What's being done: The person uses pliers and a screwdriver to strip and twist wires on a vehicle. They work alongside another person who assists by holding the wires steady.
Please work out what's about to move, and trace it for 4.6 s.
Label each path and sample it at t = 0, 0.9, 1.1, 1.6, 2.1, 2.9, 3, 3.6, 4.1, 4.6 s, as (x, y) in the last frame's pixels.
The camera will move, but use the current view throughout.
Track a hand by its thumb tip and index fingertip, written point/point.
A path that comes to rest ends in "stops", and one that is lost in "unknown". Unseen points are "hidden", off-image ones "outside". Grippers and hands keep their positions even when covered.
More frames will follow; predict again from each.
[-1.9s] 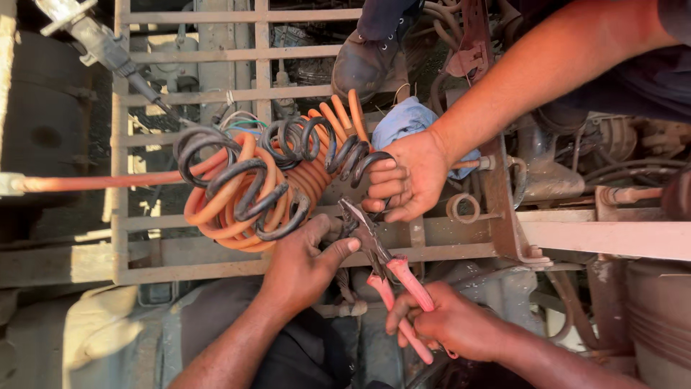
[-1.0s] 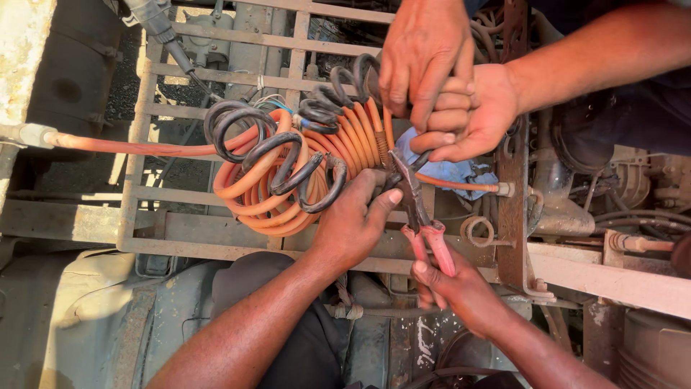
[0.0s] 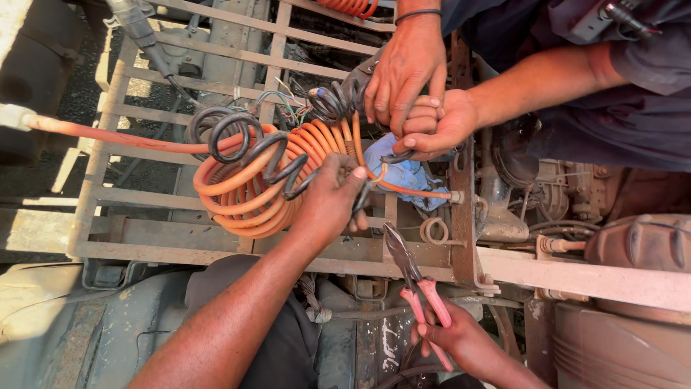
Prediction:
pink-handled pliers: (417, 286) (435, 247) (437, 248) (434, 281) (375, 260) outside outside outside (335, 232) (340, 224)
black coiled cable: (297, 162) (300, 169) (300, 177) (306, 160) (285, 140) (301, 103) (301, 103) (301, 103) (301, 103) (292, 89)
left hand: (367, 174)/(362, 168) (382, 194)/(387, 195) (383, 195)/(388, 198) (394, 220)/(376, 211) (401, 246)/(399, 251) (290, 375)/(280, 387) outside outside (357, 255)/(341, 223) (362, 251)/(340, 208)
right hand: (423, 329)/(410, 305) (460, 289)/(442, 246) (467, 281)/(452, 243) (450, 338)/(438, 289) (479, 249)/(475, 245) (455, 171)/(461, 164) (454, 172)/(457, 161) (471, 162)/(476, 152) (386, 133)/(346, 131) (377, 89)/(350, 95)

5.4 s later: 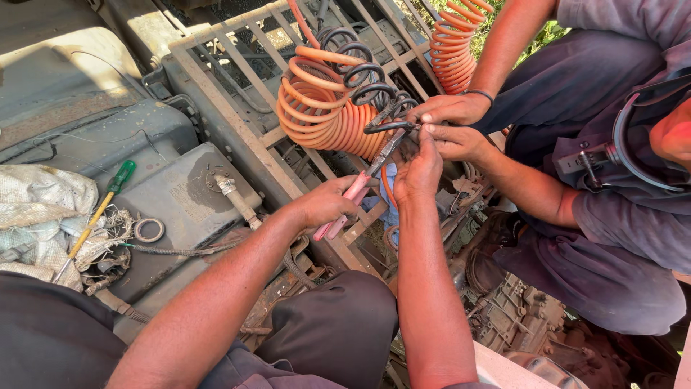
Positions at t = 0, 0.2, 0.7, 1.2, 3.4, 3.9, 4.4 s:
pink-handled pliers: (360, 184) (364, 181) (357, 219) (322, 240) (302, 212) (306, 243) (306, 231)
black coiled cable: (378, 99) (383, 95) (373, 109) (373, 130) hidden (358, 147) (341, 126)
left hand: (356, 212)/(370, 179) (368, 202)/(364, 187) (376, 220)/(365, 229) (342, 255)/(343, 248) (303, 266)/(299, 257) (279, 291)/(290, 278) (279, 268)/(305, 246)
right hand: (430, 129)/(416, 122) (432, 129)/(416, 122) (425, 123)/(411, 124) (437, 129)/(423, 141) unknown

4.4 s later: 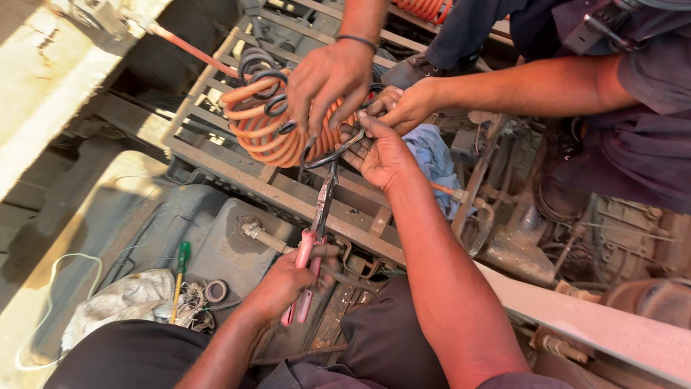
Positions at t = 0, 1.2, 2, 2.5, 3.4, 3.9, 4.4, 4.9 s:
pink-handled pliers: (313, 240) (279, 295) (279, 295) (279, 295) (279, 295) (301, 248) (326, 188) (409, 209)
black coiled cable: (308, 124) (312, 125) (309, 115) (316, 126) (307, 115) (342, 84) (342, 84) (344, 107)
left hand: (315, 280)/(333, 248) (185, 300)/(175, 306) (346, 141)/(336, 129) (333, 142)/(338, 151) (282, 235)/(272, 225) (313, 218)/(294, 223) (339, 149)/(328, 135) (351, 142)/(347, 133)
right hand: (367, 116)/(365, 123) (332, 148)/(331, 145) (362, 127)/(357, 118) (352, 142)/(347, 136) (377, 101)/(374, 102) (360, 234)/(356, 206) (357, 224)/(376, 207) (400, 229)/(399, 217)

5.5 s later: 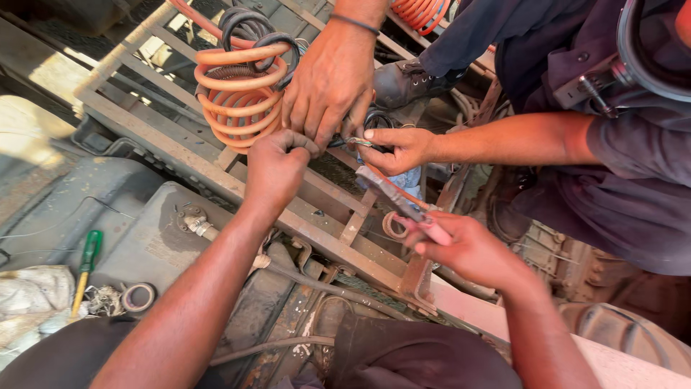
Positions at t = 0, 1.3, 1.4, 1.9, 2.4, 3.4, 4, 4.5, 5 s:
pink-handled pliers: (410, 213) (372, 242) (374, 241) (372, 239) (372, 238) (353, 278) (328, 273) (360, 253) (354, 175)
black coiled cable: (302, 108) (329, 142) (330, 148) (328, 148) (330, 147) (323, 163) (347, 153) (347, 153) (341, 135)
left hand: (303, 151)/(314, 146) (334, 175)/(332, 170) (333, 182)/(330, 179) (325, 187)/(333, 176) (325, 188)/(334, 176) (340, 218)/(346, 202) (342, 259)/(341, 268) (351, 258)/(327, 257) (287, 226)/(297, 184)
right hand: (420, 248)/(412, 239) (367, 273)/(374, 248) (367, 269)/(377, 242) (375, 270)/(372, 242) (376, 256)/(375, 252) (343, 314)/(352, 286) (302, 333)/(320, 303) (349, 197)/(335, 203) (362, 166)/(361, 149)

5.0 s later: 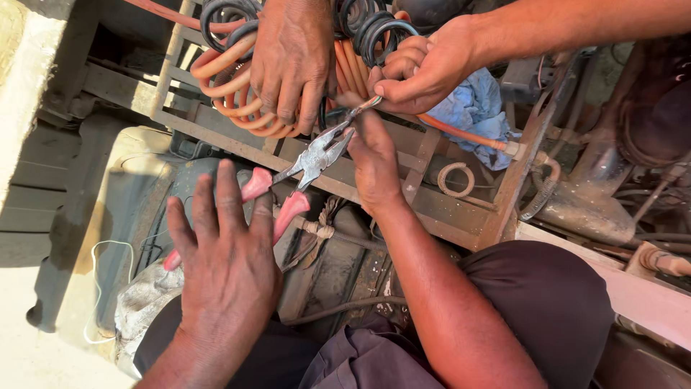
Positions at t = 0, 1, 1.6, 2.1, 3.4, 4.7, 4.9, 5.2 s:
pink-handled pliers: (275, 189) (322, 103) (309, 107) (316, 98) (331, 113) (309, 205) (310, 204) (275, 342)
black coiled cable: (329, 92) (339, 96) (336, 91) (343, 93) (346, 93) (378, 109) (379, 109) (422, 65)
left hand: (256, 247)/(254, 198) (260, 165)/(235, 122) (229, 168)/(211, 130) (253, 136)/(224, 105) (280, 151)/(226, 135) (352, 245)/(355, 235) (348, 248)/(358, 231) (320, 310)/(326, 290)
right hand: (351, 130)/(350, 103) (321, 118)/(338, 89) (322, 121)/(334, 93) (326, 122)/(332, 97) (333, 116)/(329, 96) (372, 60)/(369, 73) (380, 52)/(381, 67) outside

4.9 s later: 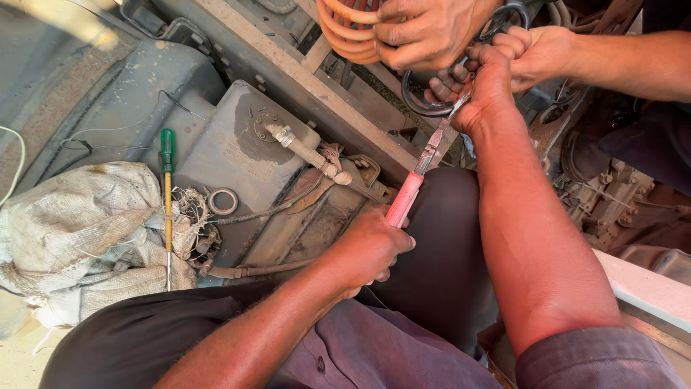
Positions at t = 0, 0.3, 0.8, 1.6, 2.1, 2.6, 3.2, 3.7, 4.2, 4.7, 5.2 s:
pink-handled pliers: (412, 182) (365, 345) (275, 236) (227, 228) (253, 208) stops
black coiled cable: (419, 99) (474, 81) (485, 46) (413, 79) (416, 109) (487, 80) (490, 89) (494, 91) (473, 103) (433, 79) (441, 45)
left hand: (414, 241)/(411, 222) (345, 301)/(345, 277) (297, 275)/(284, 267) (252, 230)/(222, 234) (130, 171)/(106, 170) (490, 94)/(497, 75) (486, 98)/(479, 96) (486, 114)/(488, 96) (474, 115)/(473, 129) (464, 127)/(465, 113) (147, 215)/(131, 214)
right hand: (470, 50)/(465, 64) (544, 7)/outside (512, 28)/(492, 29) (416, 100)/(420, 86) (419, 130)/(428, 105) (496, 97)/(479, 85) (489, 98)/(486, 86) (509, 98)/(490, 86) (523, 103)/(504, 102) (496, 120)/(488, 104) (480, 78)/(468, 63)

